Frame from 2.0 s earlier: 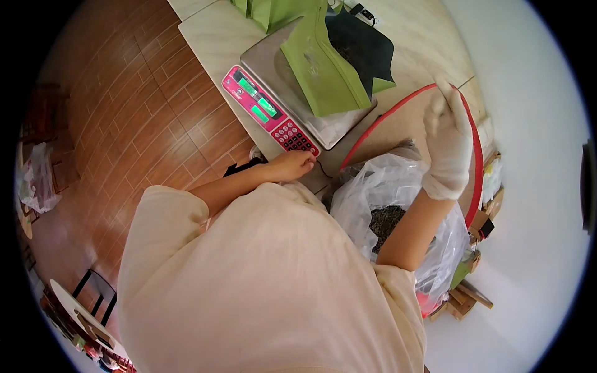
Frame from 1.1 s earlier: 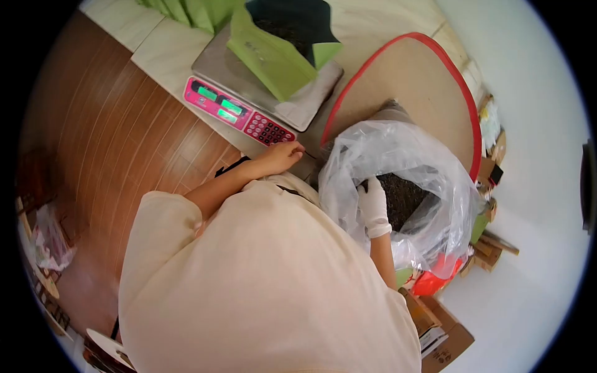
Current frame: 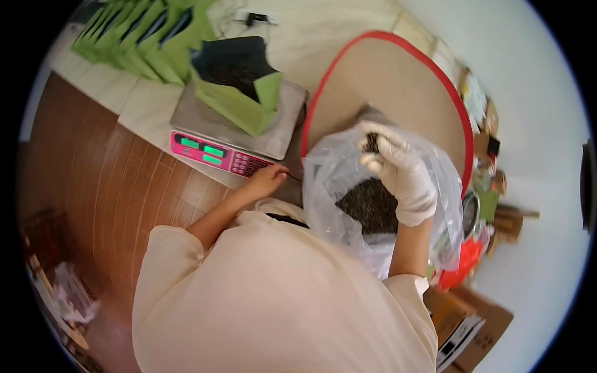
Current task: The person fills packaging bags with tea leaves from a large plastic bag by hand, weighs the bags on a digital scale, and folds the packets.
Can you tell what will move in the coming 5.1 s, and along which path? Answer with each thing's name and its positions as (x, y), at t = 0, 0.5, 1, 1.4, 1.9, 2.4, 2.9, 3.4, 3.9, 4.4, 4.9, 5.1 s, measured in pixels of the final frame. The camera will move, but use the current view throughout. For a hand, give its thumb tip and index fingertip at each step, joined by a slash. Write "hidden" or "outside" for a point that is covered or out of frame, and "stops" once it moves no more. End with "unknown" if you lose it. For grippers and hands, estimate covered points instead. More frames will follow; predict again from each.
green tea pouch: (237, 86) (237, 86) (237, 86) (237, 86) (237, 86) (237, 86) (237, 86) (237, 86) (237, 86) (237, 86) (230, 147) (246, 174)
left hand: (284, 175)/(286, 171) (260, 179)/(262, 174) (254, 185)/(256, 181) (252, 183)/(255, 183) (260, 197)/(263, 196) (275, 191)/(277, 190) (272, 189)/(275, 188) (267, 181)/(270, 180) (243, 189)/(247, 187) (222, 197)/(227, 195) (188, 158)/(172, 140) (193, 170)/(188, 132)
right hand: (384, 140)/(362, 128) (234, 49)/(225, 46) (273, 73)/(280, 56) (264, 102)/(278, 58) (356, 199)/(359, 191) (363, 203)/(361, 193) (385, 197)/(377, 191) (341, 93)/(313, 84) (228, 44)/(220, 41) (248, 114)/(278, 48) (267, 142)/(260, 130) (295, 158)/(292, 146)

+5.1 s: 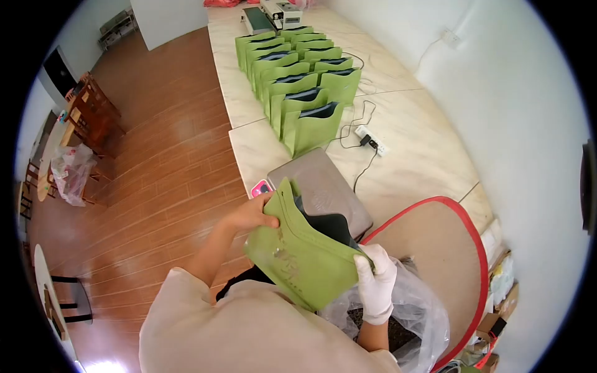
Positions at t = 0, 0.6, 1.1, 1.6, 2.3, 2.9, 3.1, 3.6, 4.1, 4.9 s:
green tea pouch: (303, 250) (290, 229) (323, 230) (338, 200) (215, 119) (232, 74) (236, 71) (240, 74) stops
large clear plastic bag of tea leaves: (396, 317) (396, 317) (396, 317) (396, 317) (396, 317) (396, 317) (396, 317) (396, 317) (401, 341) (360, 299)
left hand: (281, 221)/(290, 195) (286, 215)/(283, 204) (292, 179)/(292, 173) (314, 233)/(320, 205) (201, 119)/(208, 123) (224, 75)/(225, 80) (234, 75)/(234, 83) (243, 126)/(240, 115) (359, 276)/(371, 264) (351, 245)/(355, 228)
right hand: (352, 258)/(355, 250) (310, 256)/(322, 249) (344, 252)/(355, 259) (332, 210)/(336, 196) (350, 297)/(391, 294) (360, 304)/(391, 299) (365, 299)/(396, 299) (364, 280)/(397, 286) (400, 349)/(411, 340) outside

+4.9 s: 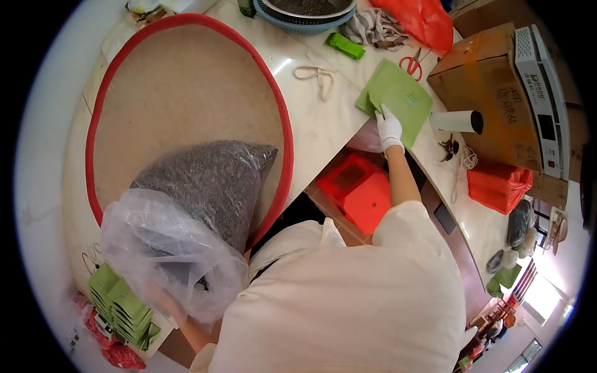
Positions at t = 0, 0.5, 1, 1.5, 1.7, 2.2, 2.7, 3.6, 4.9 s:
green tea pouch: (398, 100) (432, 108) (143, 366) outside outside (169, 372) outside outside outside
large clear plastic bag of tea leaves: (187, 228) (187, 226) (174, 299) stops
left hand: (150, 280)/(142, 278) (148, 281)/(140, 277) (132, 330)/(133, 308) outside/(163, 365) outside (206, 370)/(203, 369) outside outside (137, 357)/outside
right hand: (373, 113)/(382, 103) (440, 112)/(438, 99) (175, 369)/(173, 367) (141, 358)/(125, 355) outside (181, 343)/(164, 347) (166, 365)/(147, 363) (117, 363)/(100, 355) (107, 370)/(100, 363)

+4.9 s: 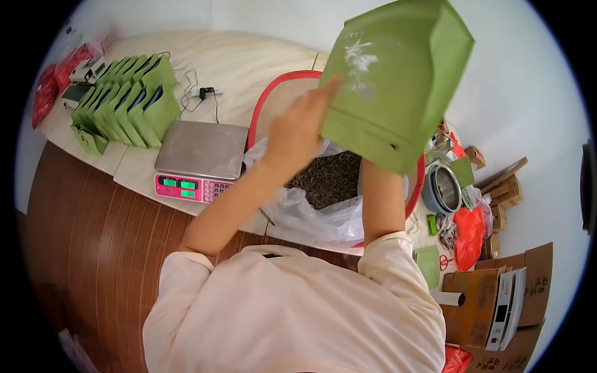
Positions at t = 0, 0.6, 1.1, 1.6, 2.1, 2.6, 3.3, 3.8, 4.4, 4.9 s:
green tea pouch: (392, 82) (170, 154) (195, 173) (205, 148) (230, 130) (175, 128) (206, 123) (214, 122) (219, 122) (225, 122)
large clear plastic bag of tea leaves: (322, 185) (322, 185) (344, 158) (362, 145) (350, 161) (334, 167) stops
left hand: (315, 123)/(336, 81) (185, 172)/(189, 171) (210, 199)/(215, 196) (219, 183)/(223, 180) (230, 166)/(235, 158) (151, 163)/(151, 155) (197, 159)/(187, 154) (207, 153)/(199, 150) (213, 150)/(208, 147) (219, 146)/(213, 148)
right hand: (347, 65)/(337, 54) (267, 230)/(277, 174) (337, 156)/(336, 153) (377, 117)/(377, 112) (313, 185)/(312, 176) (315, 125)/(311, 121) (316, 195)/(310, 187) (370, 157)/(364, 149) (338, 198)/(330, 193) (358, 199)/(357, 201)

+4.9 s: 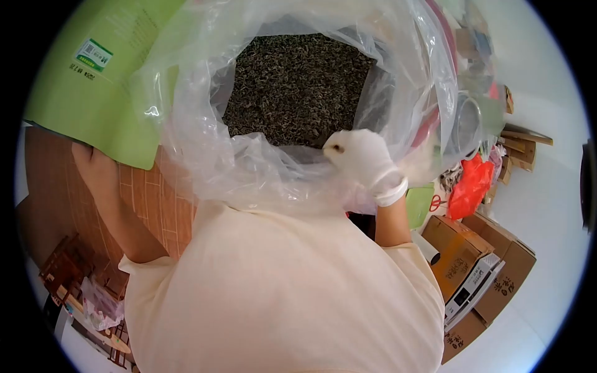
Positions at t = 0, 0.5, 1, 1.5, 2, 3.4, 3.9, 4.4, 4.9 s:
green tea pouch: (103, 75) (104, 78) (101, 77) (105, 75) (102, 76) (105, 80) (111, 76) (111, 61) (119, 47)
left hand: (97, 123)/(99, 119) (103, 126)/(104, 119) (100, 125)/(101, 118) (107, 120)/(107, 111) (106, 120)/(103, 112) (109, 120)/(112, 110) (108, 111)/(113, 102) (111, 104)/(112, 91) (116, 97)/(117, 88)
right hand: (331, 149)/(330, 148) (314, 105)/(301, 93) (256, 122)/(249, 113) (369, 89)/(359, 69) (324, 69)/(336, 40) (278, 78)/(272, 74) (249, 96)/(254, 92) (299, 79)/(277, 76) (347, 81)/(295, 81)

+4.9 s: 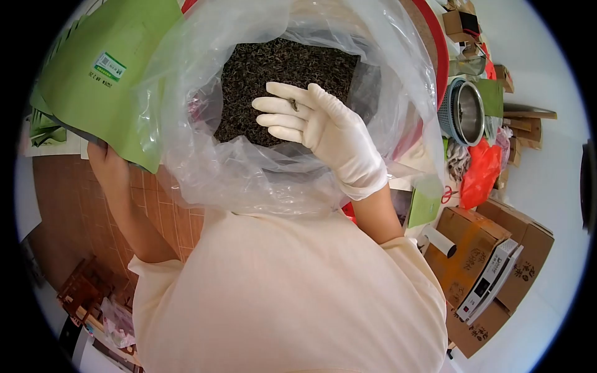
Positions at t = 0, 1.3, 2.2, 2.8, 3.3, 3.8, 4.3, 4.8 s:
green tea pouch: (112, 79) (97, 112) (85, 118) (89, 133) (97, 158) (99, 168) (92, 164) (61, 194)
large clear plastic bag of tea leaves: (289, 98) (289, 98) (289, 98) (281, 103) (264, 96) (272, 91) (281, 94) (286, 95)
left hand: (115, 125)/(115, 116) (106, 154)/(106, 146) (80, 161)/(80, 154) (91, 172)/(91, 164) (89, 189)/(89, 179) (87, 196)/(89, 188) (80, 210)/(76, 205) (88, 245)/(78, 237)
right hand: (318, 82)/(272, 90) (299, 100)/(285, 90) (267, 157)/(255, 143) (259, 58)/(250, 55) (193, 92)/(184, 82) (257, 111)/(248, 95) (320, 59)/(313, 43) (264, 85)/(259, 69)

